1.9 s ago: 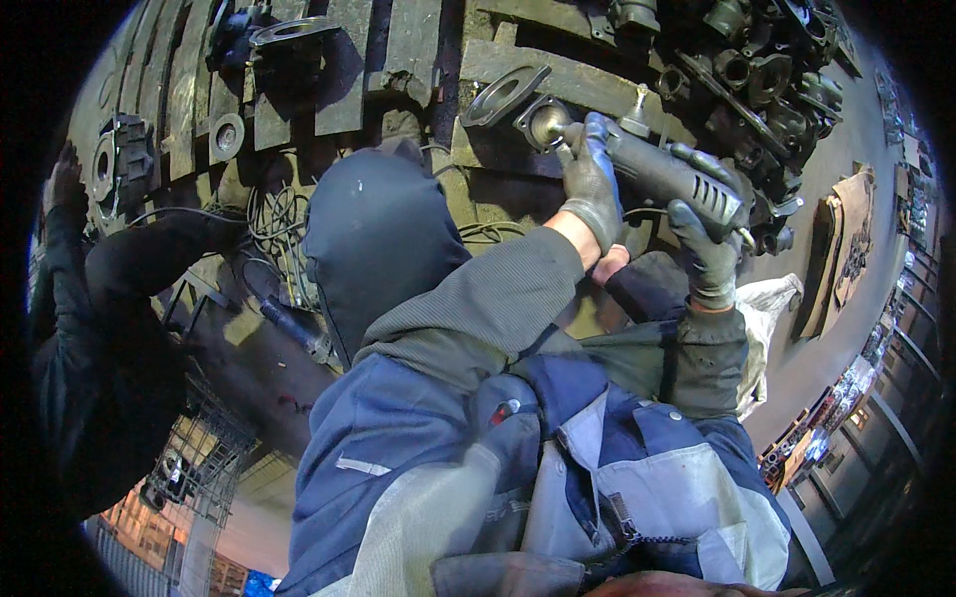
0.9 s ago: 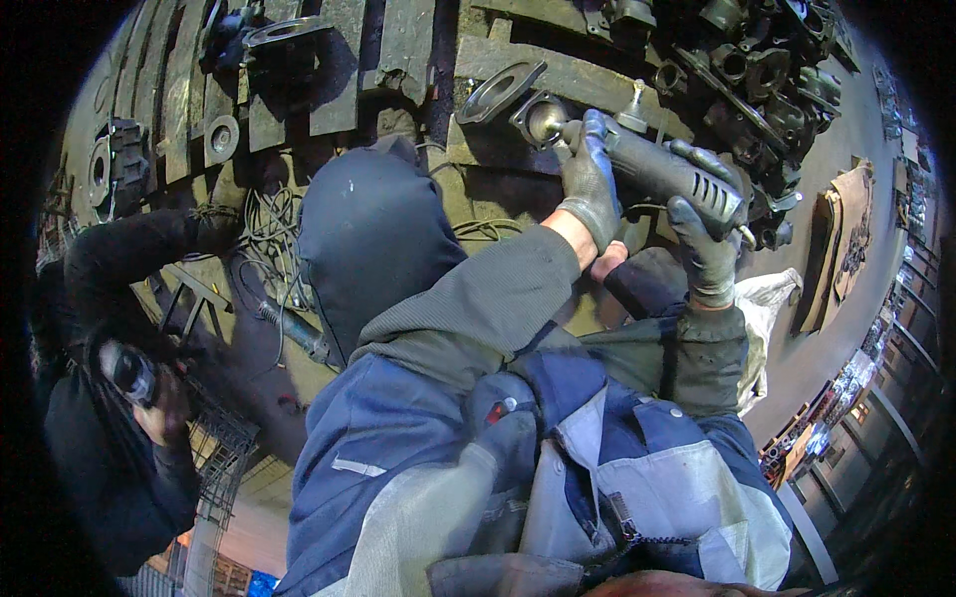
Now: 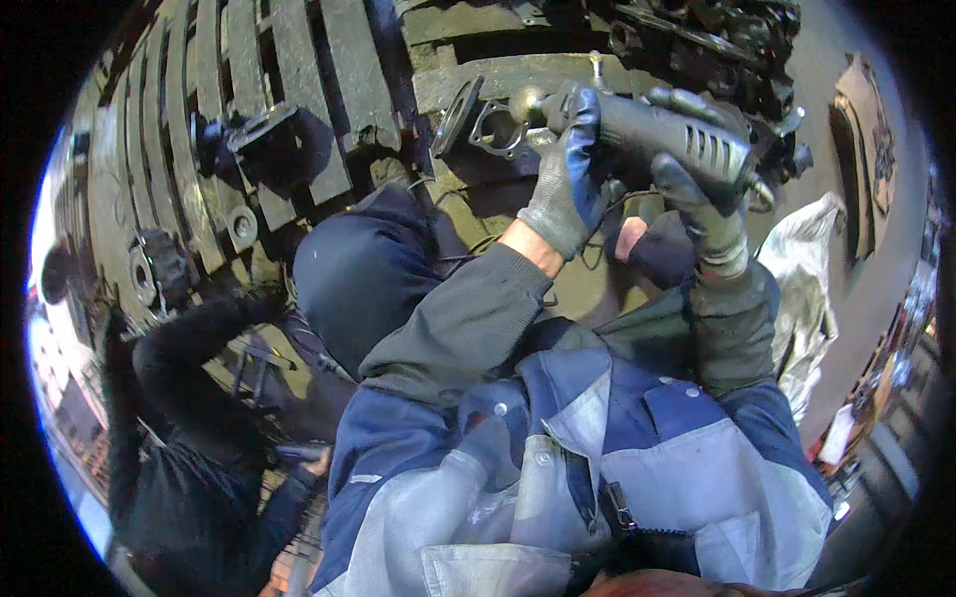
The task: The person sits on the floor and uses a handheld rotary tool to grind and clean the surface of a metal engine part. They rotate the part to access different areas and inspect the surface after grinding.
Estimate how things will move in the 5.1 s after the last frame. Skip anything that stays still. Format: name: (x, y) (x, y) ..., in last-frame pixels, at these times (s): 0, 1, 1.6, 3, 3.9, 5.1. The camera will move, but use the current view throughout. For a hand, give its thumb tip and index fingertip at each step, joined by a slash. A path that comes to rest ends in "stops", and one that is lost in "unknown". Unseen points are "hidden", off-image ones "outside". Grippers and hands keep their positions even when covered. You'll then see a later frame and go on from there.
large grey rotary grinder with wire brush: (651, 133) (768, 149) (775, 154) (763, 150) (653, 131) (571, 111)
flanged metal engine housing with square port: (484, 125) (469, 145) (469, 189) (465, 118) (477, 122) (477, 122)
left hand: (582, 95)/(622, 103) (461, 119)/(459, 120) (459, 162)/(456, 169) (455, 105)/(440, 115) (574, 88)/(614, 101) (502, 94)/(551, 85)
right hand: (651, 161)/(667, 99) (765, 195)/(772, 168) (774, 194)/(779, 169) (771, 200)/(770, 156) (680, 161)/(693, 92) (563, 131)/(571, 78)

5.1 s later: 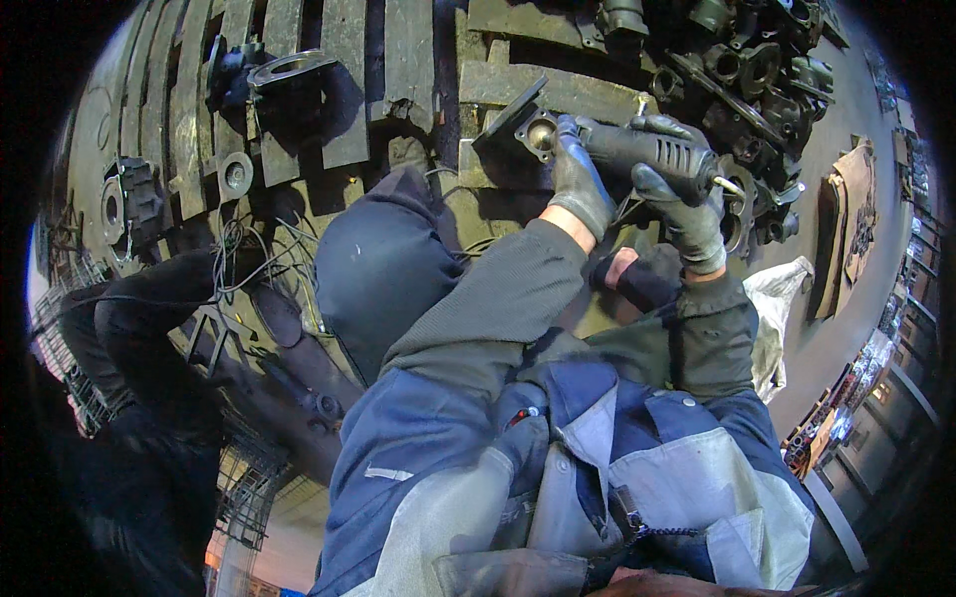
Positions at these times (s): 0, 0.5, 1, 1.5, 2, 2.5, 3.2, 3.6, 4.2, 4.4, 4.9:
large grey rotary grinder with wire brush: (633, 151) (644, 148) (642, 148) (651, 148) (642, 150) (647, 150) (653, 152) (639, 149) (640, 148) (644, 150) (649, 148)
right hand: (634, 173)/(652, 126) (646, 161)/(663, 124) (644, 163)/(659, 125) (654, 161)/(668, 123) (643, 166)/(657, 128) (645, 165)/(658, 130) (653, 167)/(671, 125) (645, 166)/(655, 127) (640, 166)/(651, 124) (640, 170)/(656, 127) (653, 168)/(668, 125)

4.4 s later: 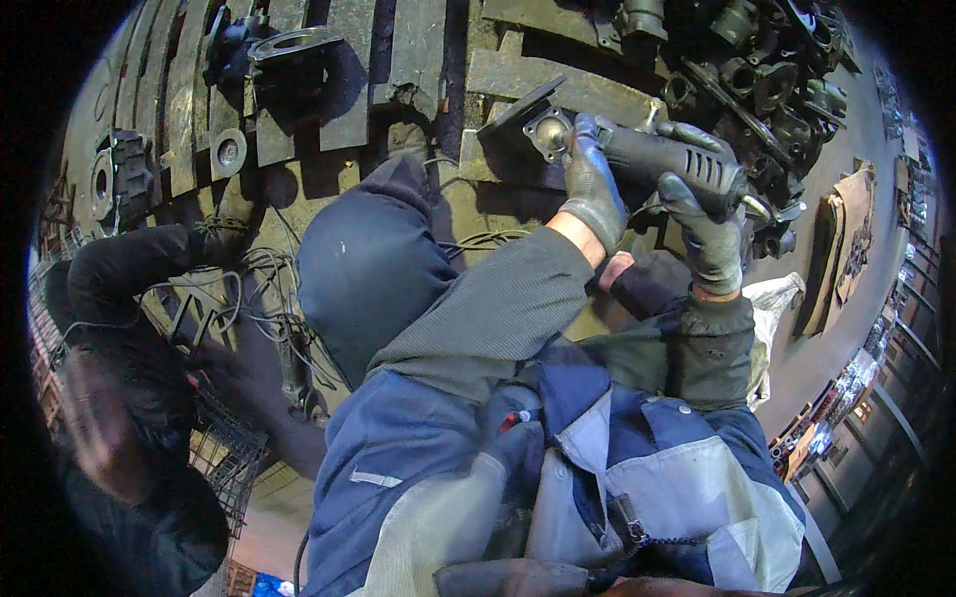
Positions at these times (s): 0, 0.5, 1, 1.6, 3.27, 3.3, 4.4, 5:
large grey rotary grinder with wire brush: (657, 158) (662, 156) (647, 156) (653, 158) (654, 164) (653, 162) (656, 160) (699, 188)
left hand: (579, 115)/(620, 122) (585, 116)/(615, 121) (575, 118)/(619, 124) (582, 114)/(624, 119) (581, 115)/(614, 122) (580, 116)/(615, 122) (580, 118)/(612, 123) (673, 131)/(651, 129)
right hand: (654, 179)/(675, 137) (668, 178)/(688, 136) (652, 178)/(665, 143) (659, 176)/(673, 135) (655, 187)/(677, 144) (653, 186)/(675, 144) (660, 182)/(676, 146) (700, 250)/(724, 210)

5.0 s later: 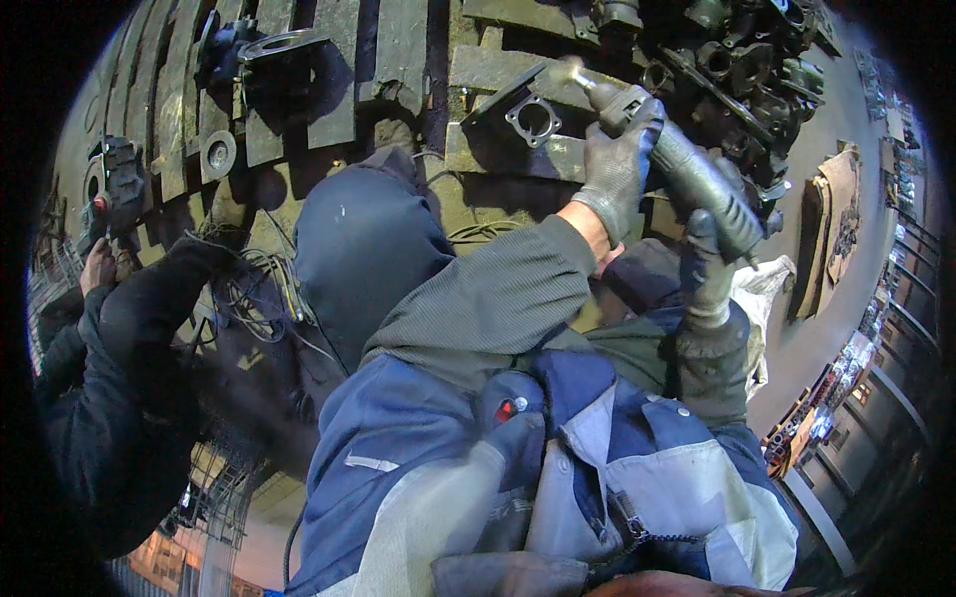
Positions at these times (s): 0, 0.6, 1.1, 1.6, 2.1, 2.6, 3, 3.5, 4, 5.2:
large grey rotary grinder with wire brush: (680, 160) (663, 151) (770, 196) (755, 212) (764, 213) (768, 214) (761, 206) (739, 175) (727, 168) (723, 175)
flanged metal engine housing with square port: (521, 112) (521, 112) (522, 109) (492, 104) (497, 95) (471, 102) (488, 104) (523, 114) stops
left hand: (650, 106)/(630, 109) (693, 152)/(642, 100) (534, 55)/(493, 39) (514, 67)/(480, 78) (467, 63)/(463, 83) (440, 104)/(431, 108) (473, 115)/(455, 111) (536, 129)/(514, 124) (516, 132)/(491, 126) (513, 110)/(505, 120)
right hand: (685, 217)/(706, 180) (634, 201)/(668, 143) (755, 217)/(751, 192) (746, 232)/(743, 211) (744, 245)/(746, 225) (755, 236)/(749, 210) (757, 222)/(745, 196) (736, 193)/(720, 177) (725, 181)/(707, 174) (714, 200)/(703, 184)

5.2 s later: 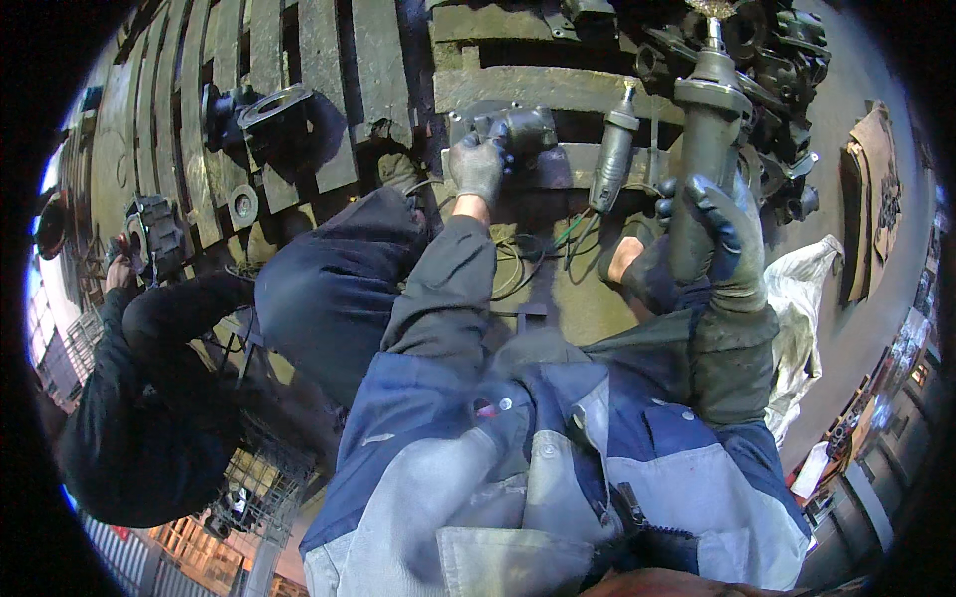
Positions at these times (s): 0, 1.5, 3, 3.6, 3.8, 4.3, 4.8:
large grey rotary grinder with wire brush: (705, 161) (635, 209) (609, 141) (615, 140) stops
left hand: (499, 128)/(497, 137) (636, 186)/(610, 144) (550, 109)/(579, 116) stops
right hand: (695, 192)/(686, 175) (629, 252)/(637, 182) (595, 163)/(614, 119) (592, 163)/(609, 114) (595, 161)/(611, 112) (603, 158)/(615, 117) (611, 159)/(622, 120)

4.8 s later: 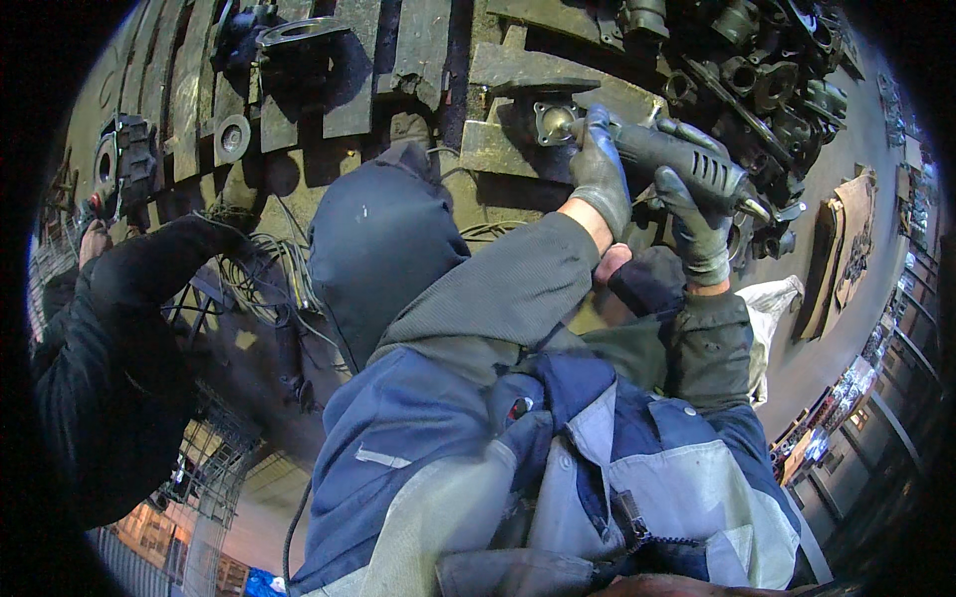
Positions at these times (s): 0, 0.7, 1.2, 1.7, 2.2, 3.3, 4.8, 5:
large grey rotary grinder with wire brush: (660, 154) (658, 152) (668, 153) (651, 152) (669, 153) (665, 158) (703, 179) (656, 151)
left hand: (589, 109)/(614, 121) (584, 110)/(611, 119) (587, 110)/(617, 117) (577, 108)/(620, 115) (587, 109)/(621, 116) (589, 111)/(624, 116) (669, 114)/(665, 112) (661, 111)/(631, 80)
right hand: (661, 173)/(677, 141) (654, 170)/(675, 129) (666, 168)/(684, 136) (641, 173)/(661, 131) (664, 176)/(683, 134) (658, 180)/(679, 139) (668, 232)/(687, 206) (597, 264)/(596, 233)

